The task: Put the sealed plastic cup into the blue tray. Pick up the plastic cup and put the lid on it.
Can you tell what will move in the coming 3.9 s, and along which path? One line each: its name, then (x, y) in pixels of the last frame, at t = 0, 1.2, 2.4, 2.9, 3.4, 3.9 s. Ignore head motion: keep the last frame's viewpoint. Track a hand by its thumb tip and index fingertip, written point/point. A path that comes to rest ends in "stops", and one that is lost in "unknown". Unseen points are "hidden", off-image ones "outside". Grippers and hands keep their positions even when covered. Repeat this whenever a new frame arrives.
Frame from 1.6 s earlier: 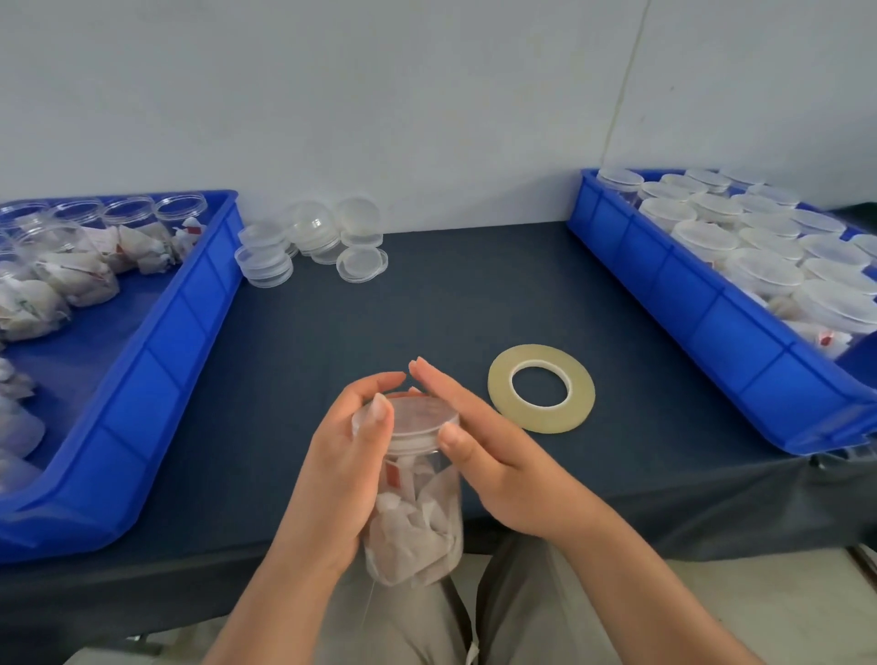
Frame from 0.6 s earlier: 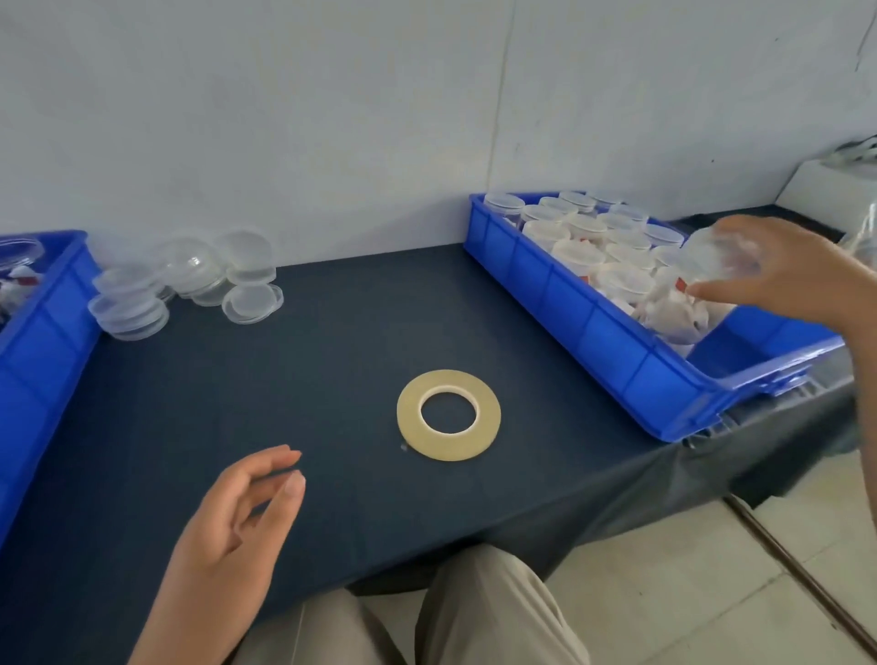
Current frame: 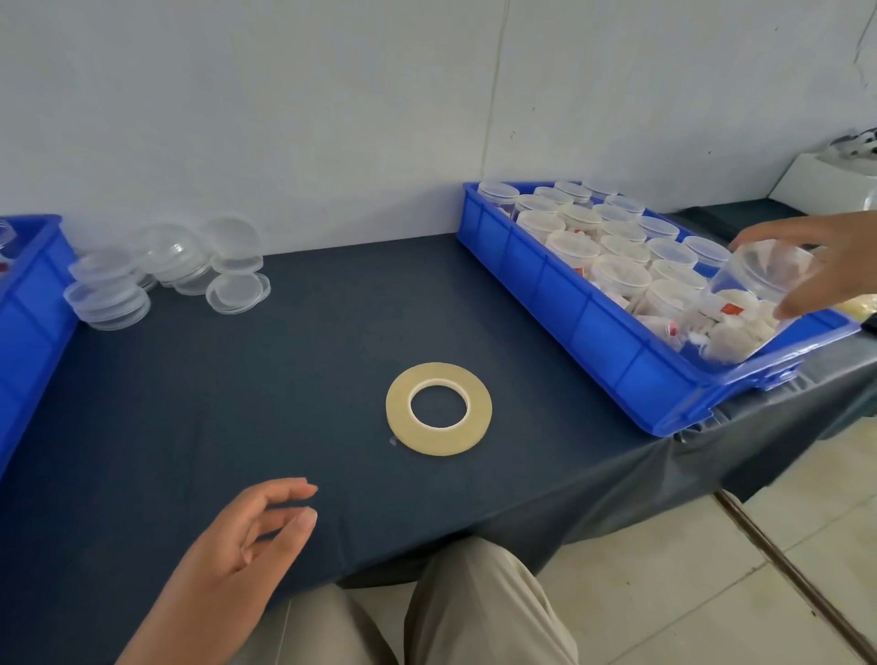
clear plastic cup of tea bags with lid: (743, 304) (700, 314) hidden hidden hidden hidden
clear plastic cup of tea bags: outside outside outside outside outside (114, 315)
left hand: (304, 526)/(318, 491) (293, 545)/(308, 514) outside outside outside (115, 346)/(63, 321)
right hand: (751, 318)/(731, 240) (654, 293)/(674, 271) (244, 524)/(296, 528) (234, 510)/(300, 505) (239, 503)/(292, 506) (235, 496)/(271, 490)

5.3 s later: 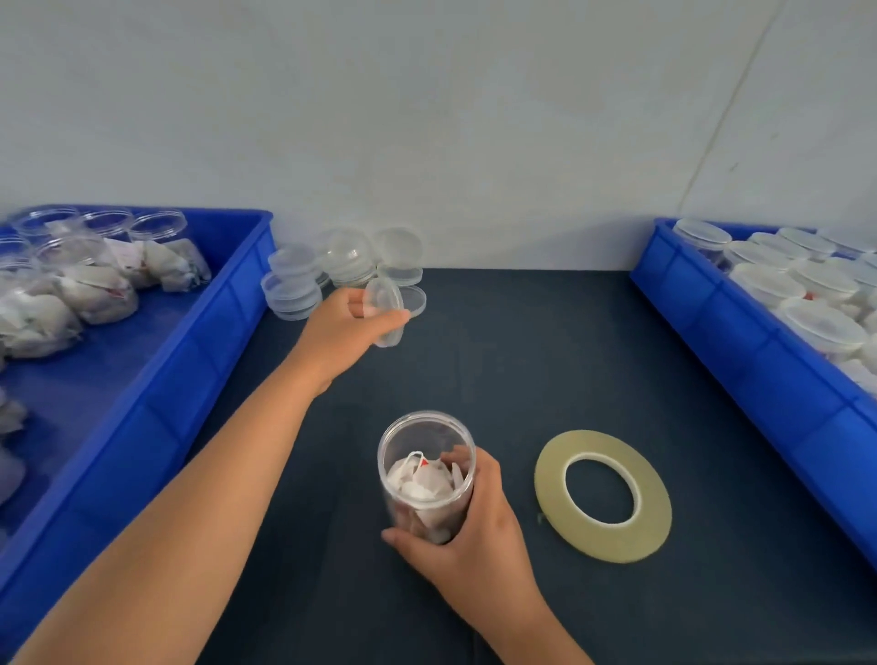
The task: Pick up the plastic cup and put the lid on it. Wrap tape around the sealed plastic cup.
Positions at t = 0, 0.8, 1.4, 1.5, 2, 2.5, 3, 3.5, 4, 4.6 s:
clear plastic cup of tea bags: (428, 483) (435, 533) (435, 530) (435, 527) (439, 551) (443, 540) (444, 535) (438, 561) (427, 567) (428, 554)
roll of yellowish tape: (602, 494) (602, 494) (602, 494) (602, 494) (602, 494) (602, 494) (602, 494) (602, 494) (602, 494) (586, 518)
round clear plastic lid: (384, 310) (437, 475) (446, 493) (438, 473) (455, 505) (447, 484) (449, 471) (443, 498) (432, 501) (427, 485)
left hand: (406, 310)/(386, 293) (460, 506)/(458, 400) (500, 532)/(512, 482) (485, 518)/(488, 406) (498, 524)/(493, 486) (503, 493)/(468, 428) (422, 528)/(430, 403) (482, 536)/(461, 437) (476, 553)/(469, 447) (494, 537)/(466, 467)
right hand: (381, 549)/(442, 457) (389, 555)/(438, 461) (385, 555)/(423, 466) (388, 551)/(430, 465) (402, 558)/(425, 481) (380, 550)/(428, 468) (403, 554)/(444, 458) (406, 575)/(423, 478) (423, 585)/(464, 440) (592, 574)/(602, 566)

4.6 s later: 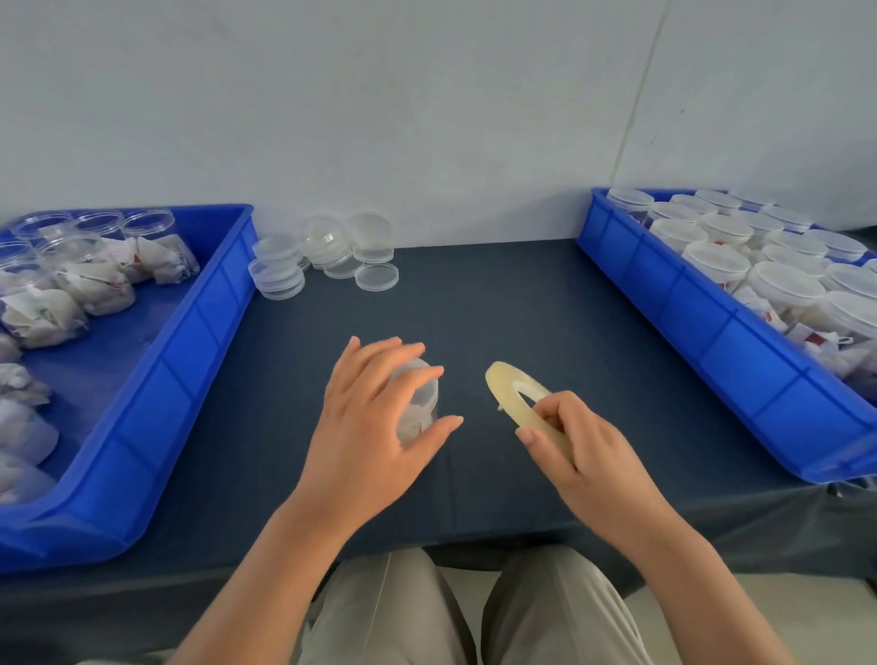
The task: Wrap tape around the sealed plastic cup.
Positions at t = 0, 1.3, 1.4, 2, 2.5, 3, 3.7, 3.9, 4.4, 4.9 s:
clear plastic cup of tea bags: (414, 409) (414, 409) (396, 422) (405, 445) (404, 449) (397, 446) (382, 479) (392, 486) (411, 456) (389, 474)
roll of yellowish tape: (526, 404) (484, 400) (481, 400) (486, 415) (479, 419) (475, 424) (469, 417) (476, 419) (495, 422) (479, 414)
round clear plastic lid: (410, 383) (410, 383) (395, 385) (410, 386) (409, 389) (401, 387) (395, 403) (409, 409) (427, 394) (395, 400)
left hand: (455, 416)/(432, 375) (412, 434)/(345, 378) (433, 429)/(338, 365) (411, 395)/(396, 361) (441, 409)/(392, 373) (423, 407)/(384, 374) (381, 402)/(392, 388) (386, 400)/(419, 392) (375, 378)/(398, 360) (388, 398)/(384, 391)
right hand: (527, 431)/(539, 436) (468, 421)/(458, 421) (469, 414)/(460, 419) (454, 402)/(449, 413) (450, 403)/(442, 411) (441, 414)/(437, 412) (475, 419)/(469, 395) (461, 418)/(450, 390) (461, 418)/(451, 400) (473, 420)/(461, 394)

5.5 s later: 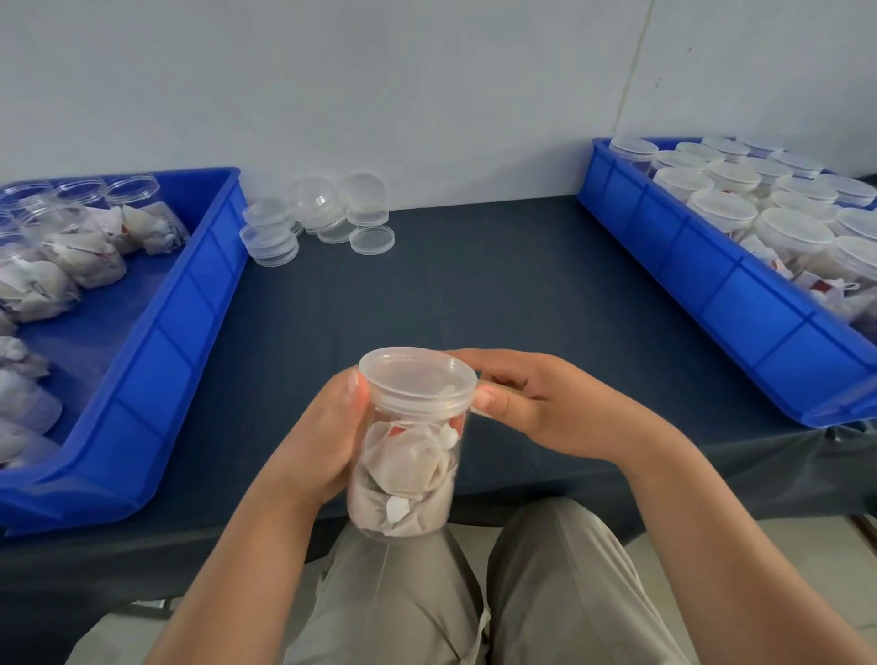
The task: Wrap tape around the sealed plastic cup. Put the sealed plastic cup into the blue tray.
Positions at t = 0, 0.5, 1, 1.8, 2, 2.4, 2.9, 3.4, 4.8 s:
clear plastic cup of tea bags: (408, 450) (423, 419) (409, 425) (391, 455) (406, 442) (382, 433) (384, 442) (416, 439) (436, 420)
roll of yellowish tape: (493, 383) (503, 377) (483, 396) (482, 394) (482, 393) (481, 392) (475, 355) (531, 362) (521, 370)
round clear plastic lid: (417, 376) (426, 356) (410, 366) (406, 371) (416, 360) (383, 367) (387, 384) (404, 374) (439, 354)
left hand: (373, 359)/(433, 368) (371, 343)/(402, 328) (451, 391)/(381, 318) (372, 354)/(425, 366) (378, 338)/(411, 333) (413, 392)/(384, 338) (420, 420)/(389, 357) (440, 403)/(402, 337) (387, 331)/(422, 305)
right hand: (458, 385)/(427, 367) (464, 374)/(457, 352) (442, 388)/(443, 368) (451, 382)/(434, 360) (459, 370)/(450, 355) (467, 394)/(456, 396) (453, 380)/(443, 398) (488, 376)/(469, 359) (448, 371)/(444, 312)

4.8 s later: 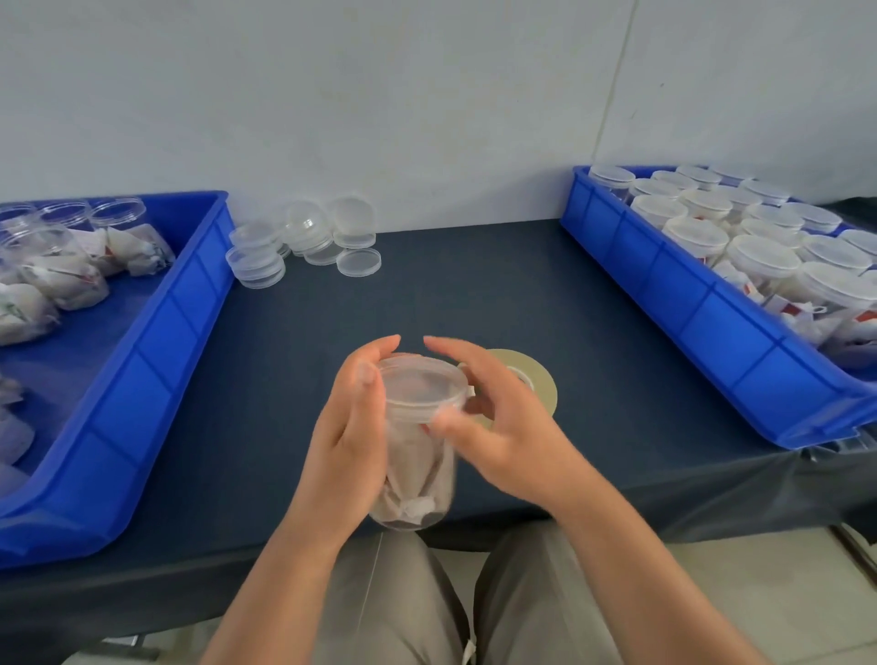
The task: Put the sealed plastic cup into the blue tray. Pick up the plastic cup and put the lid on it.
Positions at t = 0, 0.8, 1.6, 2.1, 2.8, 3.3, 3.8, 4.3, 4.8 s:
clear plastic cup of tea bags: (415, 448) (852, 270) (819, 301) (824, 289) hidden hidden hidden hidden hidden
clear plastic cup of tea bags: (134, 237) (134, 237) (134, 237) (134, 237) (134, 237) (134, 237) (105, 231) (112, 206) (343, 313)
round clear plastic lid: (418, 383) outside (834, 270) hidden hidden hidden hidden hidden hidden
left hand: (365, 361)/(402, 333) (352, 380)/(378, 378) (368, 408)/(389, 405) (372, 419)/(388, 415) (298, 405)/(337, 442) (111, 264)/(105, 286) (120, 251)/(96, 201) (104, 215)/(95, 226) (354, 324)/(311, 306)
right hand: (427, 400)/(424, 339) (846, 223)/outside (748, 272)/(770, 263) (715, 257)/(786, 233) (371, 417)/(392, 449) (361, 439)/(378, 459) (348, 465)/(372, 462) (367, 432)/(383, 449) (350, 429)/(394, 358)

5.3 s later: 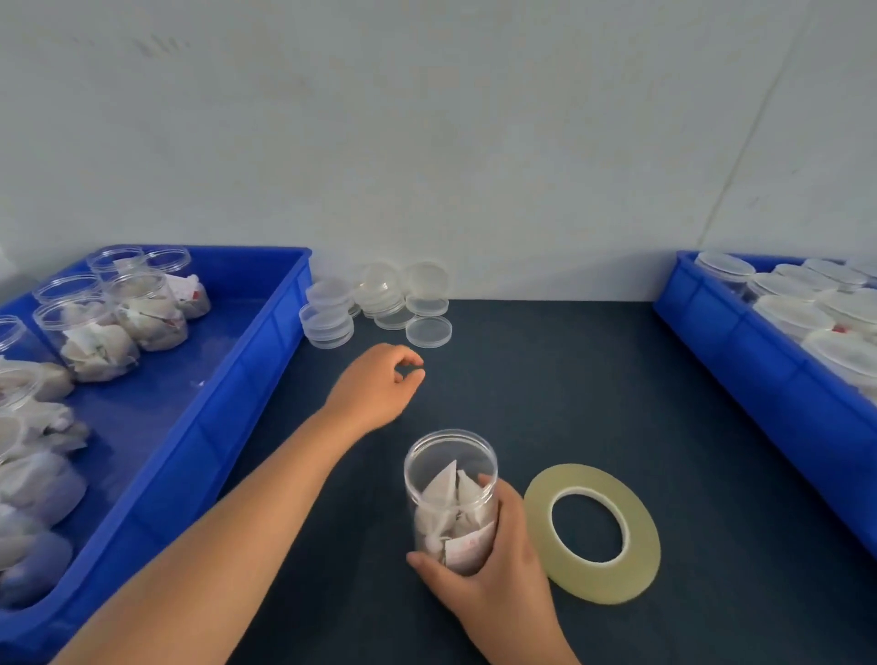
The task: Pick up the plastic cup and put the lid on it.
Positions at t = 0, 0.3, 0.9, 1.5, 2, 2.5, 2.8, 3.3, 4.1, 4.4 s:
clear plastic cup of tea bags: (454, 505) (449, 499) (442, 508) (451, 535) (466, 526) (463, 553) (463, 542) (476, 553) (465, 551) (468, 558)
round clear plastic lid: (429, 332) (430, 331) (380, 390) (444, 477) (458, 484) (461, 515) (462, 505) (476, 508) (466, 499) (472, 515)
left hand: (419, 368)/(422, 362) (423, 362)/(437, 352) (359, 370)/(367, 344) (496, 510)/(473, 428) (520, 528)/(482, 472) (496, 552)/(522, 526) (494, 584)/(501, 453) (533, 529)/(505, 495) (513, 498)/(472, 473) (533, 544)/(507, 514)
right hand: (407, 579)/(471, 481) (405, 575)/(468, 477) (404, 575)/(462, 486) (399, 582)/(449, 493) (410, 560)/(435, 490) (413, 569)/(442, 490) (415, 568)/(454, 492) (419, 570)/(444, 510) (424, 566)/(436, 521) (419, 582)/(440, 515)

